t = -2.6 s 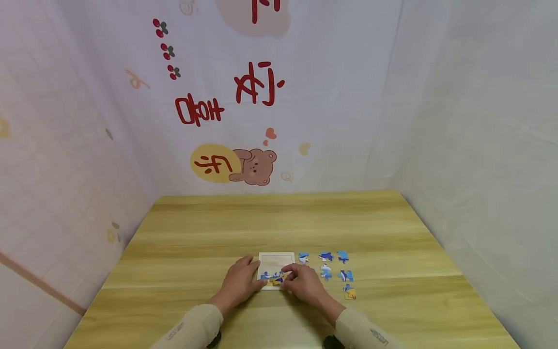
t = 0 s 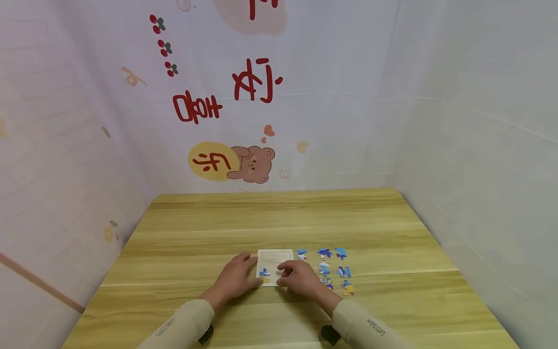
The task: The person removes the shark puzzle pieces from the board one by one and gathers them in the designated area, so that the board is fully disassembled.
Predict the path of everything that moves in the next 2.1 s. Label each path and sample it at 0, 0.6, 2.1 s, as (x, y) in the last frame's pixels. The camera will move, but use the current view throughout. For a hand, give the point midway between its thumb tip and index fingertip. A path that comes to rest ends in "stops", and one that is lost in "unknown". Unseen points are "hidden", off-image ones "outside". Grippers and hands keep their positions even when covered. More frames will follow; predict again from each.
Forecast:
blue and yellow shark puzzle corner piece: (264, 274) (265, 275) (306, 277)
right hand: (277, 281) (266, 282) (309, 282)

